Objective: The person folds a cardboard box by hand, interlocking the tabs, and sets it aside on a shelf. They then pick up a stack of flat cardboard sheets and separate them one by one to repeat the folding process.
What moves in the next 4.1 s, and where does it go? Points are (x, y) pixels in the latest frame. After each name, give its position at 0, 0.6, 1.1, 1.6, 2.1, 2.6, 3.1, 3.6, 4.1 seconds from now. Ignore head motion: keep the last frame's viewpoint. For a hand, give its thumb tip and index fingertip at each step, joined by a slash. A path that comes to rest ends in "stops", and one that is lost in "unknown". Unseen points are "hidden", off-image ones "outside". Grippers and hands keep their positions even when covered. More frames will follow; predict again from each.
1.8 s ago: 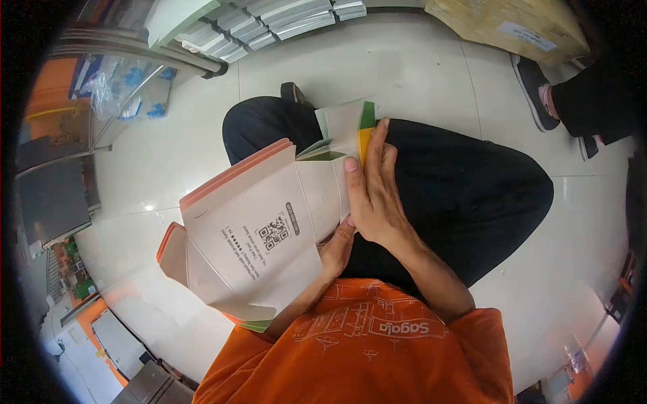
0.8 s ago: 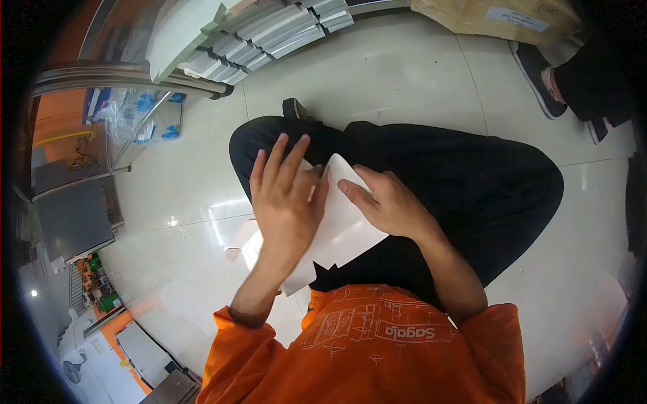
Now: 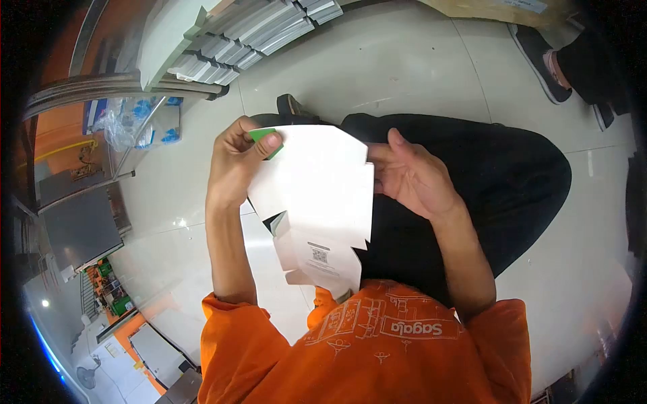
stack of flat white cardboard box blanks: (318, 207) (322, 213) (330, 214) (294, 216) (253, 235) (256, 280) (254, 269) (235, 277) (243, 265)
left hand: (284, 137)/(271, 141) (308, 148)/(297, 145) (307, 172)/(310, 128) (251, 172)/(239, 144) (226, 194)/(223, 163) (213, 206)/(220, 183) (229, 197)/(227, 178) (225, 194)/(225, 173) (223, 186)/(227, 169)
right hand: (392, 134)/(348, 143) (345, 176)/(338, 140) (357, 158)/(354, 152) (355, 174)/(351, 135) (302, 177)/(286, 137) (305, 184)/(285, 162) (312, 181)/(292, 150) (239, 188)/(225, 184) (263, 182)/(231, 173)

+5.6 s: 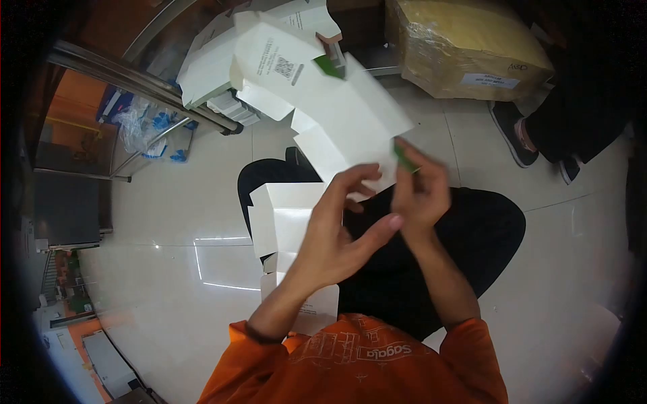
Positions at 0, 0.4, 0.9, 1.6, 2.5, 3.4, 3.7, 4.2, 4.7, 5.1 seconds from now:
printed orange, green and white cardboard box: (323, 101) (299, 128) (360, 179) (393, 180) (422, 183) (418, 179) (429, 177) (412, 181) (391, 241) (383, 243)
left hand: (396, 216)/(377, 174) (293, 206)/(293, 200) (345, 180)/(351, 173) (405, 211)/(405, 203) (434, 247)/(442, 237) (430, 244)/(437, 235) (430, 228)/(424, 225) (423, 199)/(417, 188) (426, 250)/(422, 226) (401, 252)/(401, 240)
right hand: (398, 160)/(408, 148) (354, 205)/(354, 176) (356, 217)/(366, 161) (409, 189)/(419, 175) (442, 243)/(444, 241) (440, 245)/(441, 244) (425, 259)/(429, 252) (434, 232)/(439, 226) (438, 226)/(442, 227) (429, 237)/(436, 235)

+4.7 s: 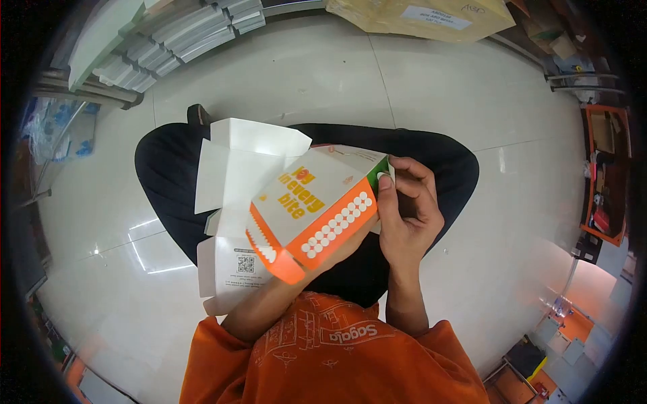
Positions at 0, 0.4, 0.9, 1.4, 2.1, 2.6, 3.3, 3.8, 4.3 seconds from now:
printed orange, green and white cardboard box: (323, 202) (313, 204) (322, 212) (328, 220) (369, 222) (363, 198) (355, 222) (371, 237) (376, 235)
left hand: (369, 207)/(361, 178) (336, 210)/(334, 195) (341, 212)/(338, 195) (349, 214)/(347, 197) (333, 156)/(372, 163) (356, 200)/(377, 166) (373, 194)/(375, 170) (396, 206)/(390, 194) (397, 211)/(395, 202)
right hand: (385, 178)/(389, 178) (374, 192)/(384, 190) (376, 197)/(382, 191) (381, 214)/(389, 211) (398, 208)/(411, 187) (386, 226)/(393, 198) (381, 194)/(399, 162) (421, 208)/(424, 202) (421, 214)/(421, 207)

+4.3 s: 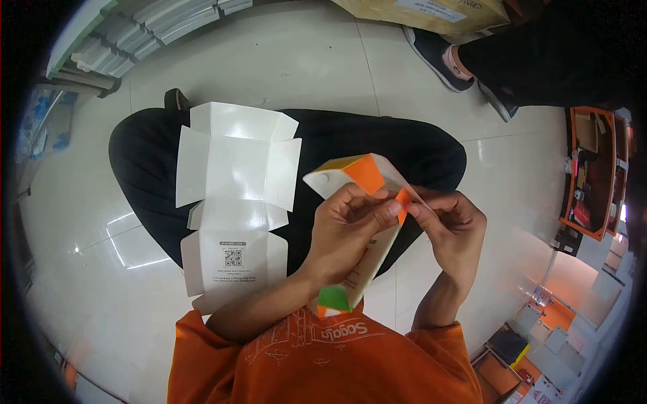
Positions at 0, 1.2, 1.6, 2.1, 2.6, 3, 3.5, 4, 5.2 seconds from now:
printed orange, green and white cardboard box: (369, 227) (355, 222) (354, 222) (352, 225) (345, 234) (348, 233) (343, 225) (342, 223) (333, 229)
left hand: (393, 202)/(389, 193) (381, 195)/(384, 191) (381, 203)/(382, 190) (374, 202)/(367, 177) (348, 154)/(339, 155) (354, 186)/(345, 164) (363, 185)/(356, 168) (350, 179)/(345, 163) (327, 148)/(325, 162)
right hand: (416, 205)/(415, 198) (390, 194)/(391, 195) (389, 206)/(388, 203) (372, 196)/(381, 172) (358, 211)/(362, 194) (367, 193)/(378, 167) (368, 173)/(372, 165) (364, 178)/(371, 163) (370, 178)/(361, 166)

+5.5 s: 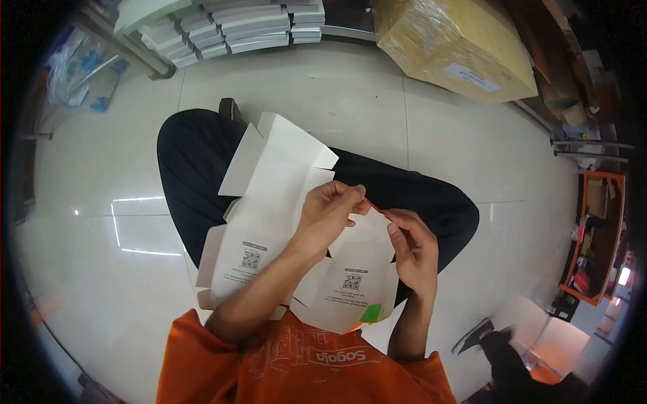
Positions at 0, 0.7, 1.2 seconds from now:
printed orange, green and white cardboard box: (356, 261) (348, 275) (356, 272)
left hand: (362, 182)/(358, 197) (384, 209)/(369, 218) (366, 229)/(361, 226)

